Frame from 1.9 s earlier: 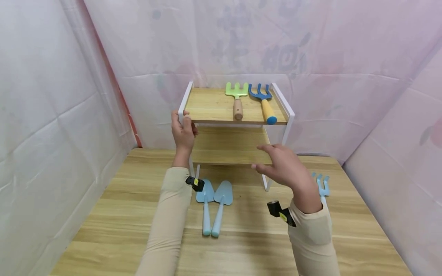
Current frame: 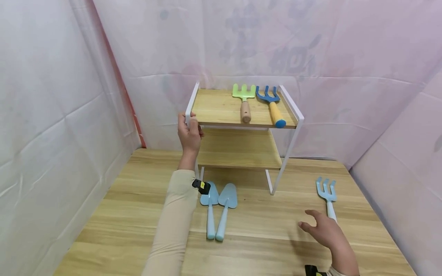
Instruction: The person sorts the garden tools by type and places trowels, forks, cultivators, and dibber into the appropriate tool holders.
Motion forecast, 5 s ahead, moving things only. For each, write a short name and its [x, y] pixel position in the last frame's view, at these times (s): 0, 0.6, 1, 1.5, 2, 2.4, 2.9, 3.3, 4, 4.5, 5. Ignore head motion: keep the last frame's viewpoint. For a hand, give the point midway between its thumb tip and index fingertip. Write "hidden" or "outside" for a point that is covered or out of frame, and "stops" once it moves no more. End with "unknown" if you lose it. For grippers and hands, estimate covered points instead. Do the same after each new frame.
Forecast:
right hand: [308, 219] [319, 233] [333, 228] [351, 221] [345, 219] [341, 216] [339, 217] [339, 219] [348, 207] [349, 207] [345, 211]

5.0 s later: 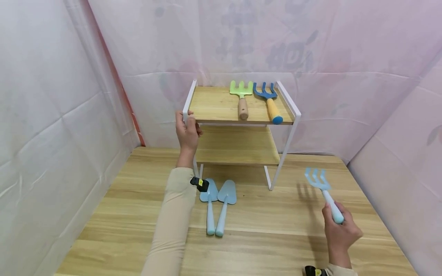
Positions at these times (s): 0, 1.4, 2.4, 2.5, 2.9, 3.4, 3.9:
light blue garden fork: [325, 192] [315, 188] [289, 173] [287, 170] [281, 160] [268, 143] [259, 135]
right hand: [341, 206] [340, 217] [316, 203] [314, 200] [308, 187] [293, 168] [285, 155]

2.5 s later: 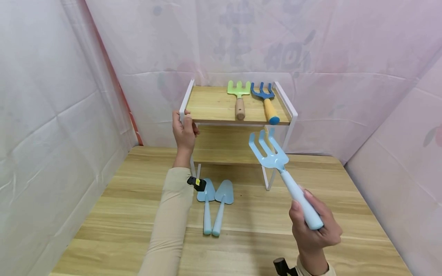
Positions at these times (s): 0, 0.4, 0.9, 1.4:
light blue garden fork: [282, 171] [277, 160] [263, 144] [255, 135]
right hand: [309, 201] [302, 187] [288, 168] [281, 156]

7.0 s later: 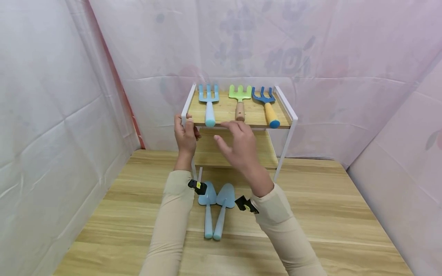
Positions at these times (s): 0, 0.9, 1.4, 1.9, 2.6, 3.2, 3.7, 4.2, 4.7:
left hand: [194, 118] [194, 118] [193, 118] [193, 118] [194, 118] [194, 117] [193, 115] [189, 125] [188, 141]
right hand: [222, 131] [260, 148] [290, 138] [306, 124] [293, 121] stops

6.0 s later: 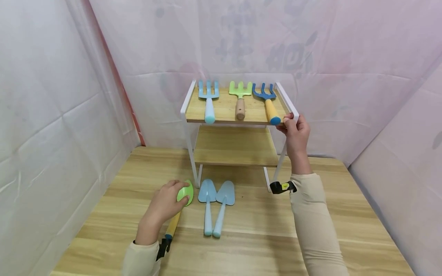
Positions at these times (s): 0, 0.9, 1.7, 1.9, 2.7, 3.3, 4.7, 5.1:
left hand: [191, 193] [188, 212] [179, 220] [177, 220] [178, 218] [177, 218] [166, 216] [169, 220]

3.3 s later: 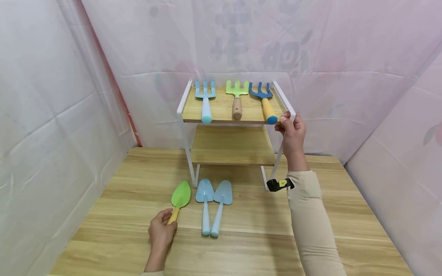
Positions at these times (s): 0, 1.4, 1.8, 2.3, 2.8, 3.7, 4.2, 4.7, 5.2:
green trowel with yellow handle: [177, 209] [170, 205] [175, 206] [180, 201] [188, 194] [196, 176] [197, 164] [197, 157] [201, 153]
left hand: [175, 219] [164, 217] [167, 221] [172, 216] [180, 209] [192, 189] [193, 176] [196, 167] [200, 161]

